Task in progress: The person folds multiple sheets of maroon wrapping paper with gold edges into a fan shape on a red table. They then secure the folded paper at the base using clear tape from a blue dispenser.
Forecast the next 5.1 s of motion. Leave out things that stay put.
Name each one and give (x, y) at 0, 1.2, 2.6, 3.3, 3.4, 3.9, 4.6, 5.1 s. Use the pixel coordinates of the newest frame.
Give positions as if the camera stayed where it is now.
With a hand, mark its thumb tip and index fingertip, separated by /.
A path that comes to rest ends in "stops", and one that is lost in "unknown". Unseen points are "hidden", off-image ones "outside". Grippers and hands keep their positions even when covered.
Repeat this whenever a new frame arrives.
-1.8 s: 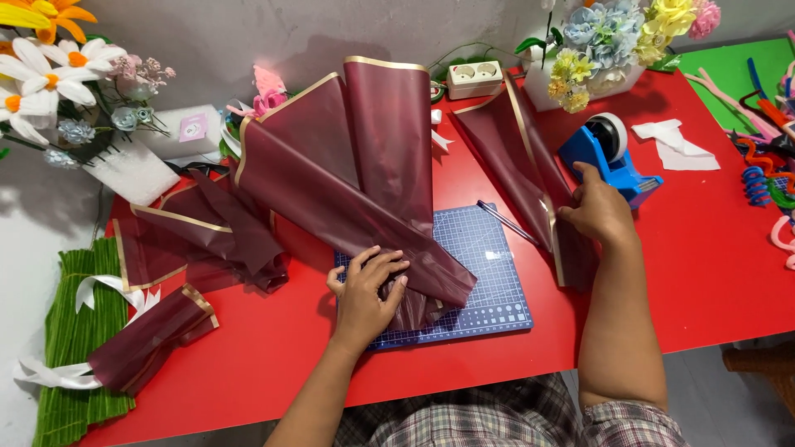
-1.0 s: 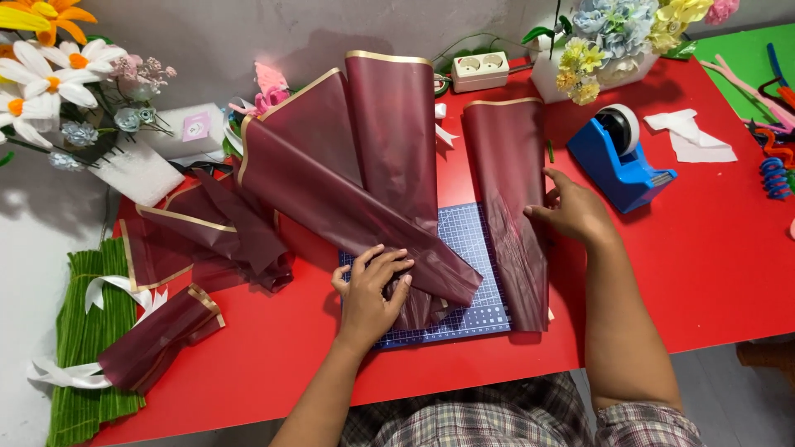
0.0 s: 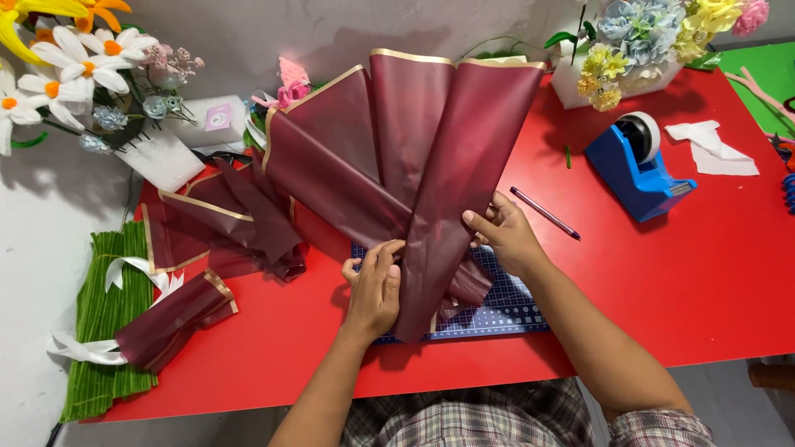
long folded maroon gold-edged sheet: (462, 186) (461, 175) (455, 173) (453, 174) (452, 175) (455, 177) (455, 174) (453, 170)
left hand: (394, 265)/(407, 246) (427, 263)/(425, 226) (431, 274)/(422, 231) (430, 279)/(420, 231) (432, 283)/(419, 232) (432, 290)/(418, 228) (431, 289)/(407, 221) (431, 287)/(409, 220)
right hand: (466, 216)/(469, 198) (443, 236)/(456, 200) (442, 238)/(466, 193) (431, 265)/(425, 229) (432, 273)/(427, 229) (432, 277)/(428, 231) (431, 275)/(413, 245) (432, 278)/(408, 253)

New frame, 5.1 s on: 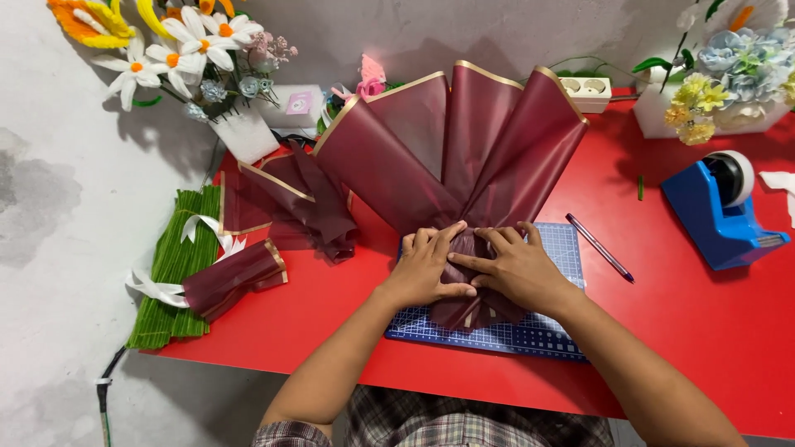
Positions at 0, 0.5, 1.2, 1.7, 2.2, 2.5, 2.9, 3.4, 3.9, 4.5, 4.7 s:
short folded maroon gold-edged sheet: (297, 207) (295, 205) (286, 189) (387, 223) (390, 228) (389, 227) (381, 231) (381, 237) (383, 233) (381, 231) (378, 229)
left hand: (472, 294)/(461, 224) (369, 208)/(340, 198) (331, 224)/(321, 231) (425, 286)/(421, 259) (450, 297)/(432, 262) (449, 296)/(433, 262) (453, 301)/(428, 264) (451, 305)/(432, 263) (455, 293)/(445, 260) (460, 290)/(447, 256) (445, 298)/(447, 259)
right hand: (474, 285)/(454, 256) (473, 283)/(455, 257) (473, 284)/(453, 257) (472, 284)/(452, 257) (472, 285)/(454, 254) (473, 283)/(449, 247) (472, 281)/(446, 257) (473, 278)/(447, 263) (472, 273)/(453, 264) (464, 283)/(456, 262) (460, 294)/(454, 258)

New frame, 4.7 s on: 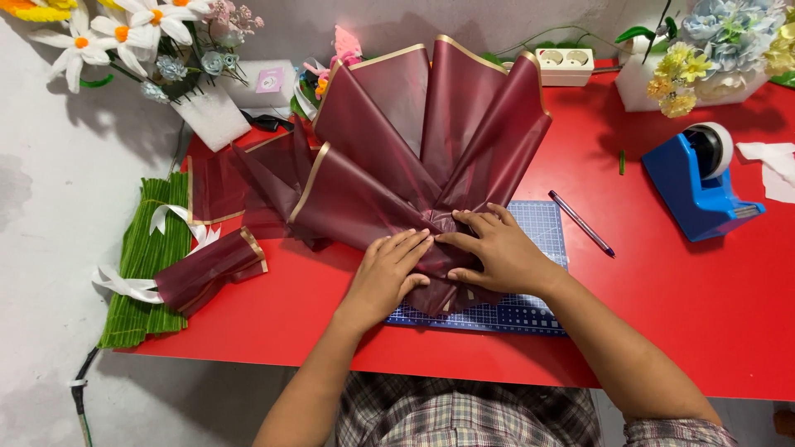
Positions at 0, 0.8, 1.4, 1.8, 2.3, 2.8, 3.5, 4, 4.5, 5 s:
short folded maroon gold-edged sheet: (360, 211) (362, 210) (365, 204) (371, 182) (386, 168) (378, 165) (378, 171) (368, 184) (369, 184) (367, 192)
left hand: (431, 279)/(432, 240) (425, 271)/(436, 235) (431, 261)/(441, 226) (418, 245)/(435, 216) (419, 233)/(437, 221) (416, 228)/(432, 212) (424, 235)/(431, 221) (417, 249)/(432, 209) (419, 244)/(443, 209) (425, 236)/(441, 208)
right hand: (447, 274)/(440, 238) (444, 267)/(443, 235) (445, 270)/(443, 234) (440, 274)/(437, 224) (442, 276)/(440, 229) (438, 273)/(427, 222) (441, 273)/(426, 239) (444, 272)/(425, 248) stops

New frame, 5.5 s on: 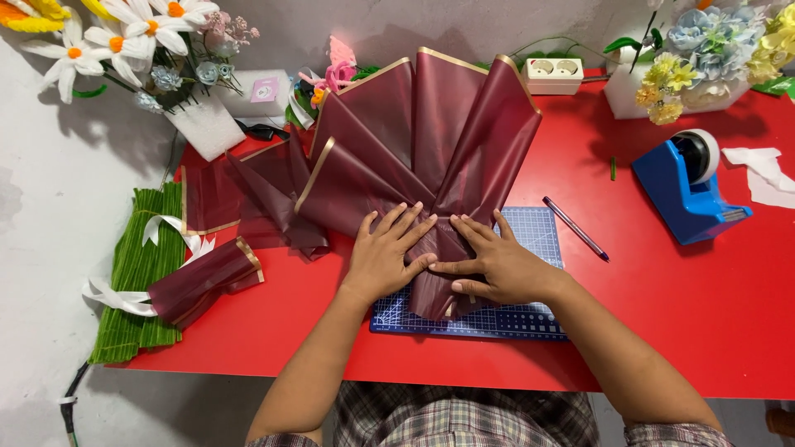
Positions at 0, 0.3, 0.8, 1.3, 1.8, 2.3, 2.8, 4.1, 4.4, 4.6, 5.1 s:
long folded maroon gold-edged sheet: (483, 168) (481, 167) (483, 164) (489, 162) (491, 167) (487, 166) (487, 164) (489, 167) (482, 135) (485, 138) (479, 135)
short folded maroon gold-edged sheet: (360, 202) (359, 203) (362, 205) (363, 204) (372, 201) (366, 202) (364, 205) (345, 193) (361, 200) stops
short folded maroon gold-edged sheet: (275, 194) (275, 194) (275, 194) (275, 194) (275, 194) (271, 188) (268, 187) (380, 147) (505, 202) (513, 205) (501, 197)
left hand: (435, 258)/(436, 218) (438, 263)/(437, 219) (438, 265)/(438, 219) (437, 264)/(437, 219) (324, 202)/(327, 182) (331, 196)/(314, 190) (318, 194)/(306, 183) (370, 234)/(359, 209) (457, 248)/(459, 221) (440, 250)/(455, 234) (451, 250)/(464, 225)
right hand: (451, 288)/(435, 271) (457, 292)/(436, 273) (448, 261)/(438, 247) (450, 260)/(433, 250) (452, 260)/(433, 252) (451, 259)/(432, 251) (452, 258)/(432, 251) (449, 260)/(431, 252) (452, 259)/(445, 256) stops

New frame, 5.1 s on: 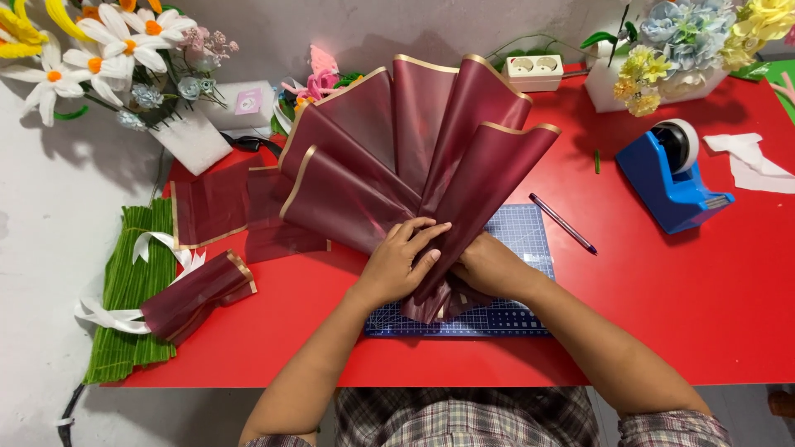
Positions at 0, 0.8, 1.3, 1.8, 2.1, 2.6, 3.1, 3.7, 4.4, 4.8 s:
left hand: (437, 253)/(449, 227) (440, 259)/(454, 234) (437, 261)/(446, 240) (439, 269)/(447, 243) (441, 273)/(447, 242) (439, 270)/(448, 241) (420, 261)/(446, 245) (422, 259)/(450, 244) (414, 253)/(452, 241) (424, 257)/(448, 242)
right hand: (439, 267)/(431, 254) (482, 268)/(478, 238) (484, 238)/(487, 232) (486, 239)/(490, 234) (486, 239)/(490, 233) (470, 244)/(473, 231) (470, 258)/(471, 238) (515, 290)/(495, 267) (400, 343)/(390, 322) (424, 324)/(419, 311)

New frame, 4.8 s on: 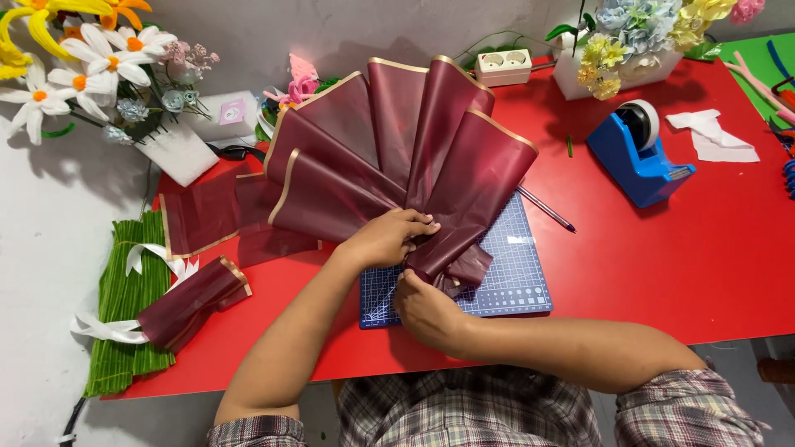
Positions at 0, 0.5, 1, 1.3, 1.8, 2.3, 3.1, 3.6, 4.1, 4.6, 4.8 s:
bouquet wrapped in fanned maroon paper: (370, 156) (380, 159) (408, 163) (412, 162) (414, 163) (413, 159) (411, 161) (412, 160) (413, 164) (413, 203) (426, 224)
long folded maroon gold-edged sheet: (440, 134) (441, 134) (442, 123) (436, 121) (435, 120) (432, 114) (432, 113) (432, 114) (432, 120) (414, 148) (422, 163)
short folded maroon gold-edged sheet: (333, 204) (350, 213) (384, 229) (386, 234) (384, 234) (383, 230) (380, 228) (381, 229) (381, 232) (439, 297) (461, 320)
short folded maroon gold-edged sheet: (473, 190) (485, 181) (502, 165) (499, 157) (500, 153) (496, 147) (492, 152) (487, 149) (476, 150) (472, 165) (483, 177)
left hand: (414, 248)/(436, 231) (435, 239)/(451, 230) (480, 226)/(490, 211) (487, 218)/(497, 201) (486, 219)/(496, 202) (486, 219)/(502, 183) (486, 219)/(495, 194) (486, 218)/(495, 193) (486, 219)/(494, 194) (509, 240)/(506, 205) (529, 257)/(525, 213)
right hand: (418, 310)/(412, 300) (434, 297)/(430, 282) (486, 283)/(481, 263) (506, 283)/(493, 260) (538, 198)/(548, 168) (527, 191)/(536, 161) (538, 189)/(545, 164) (494, 246)/(517, 151) (501, 241)/(509, 156) (532, 248)/(510, 169) (558, 257)/(525, 177)

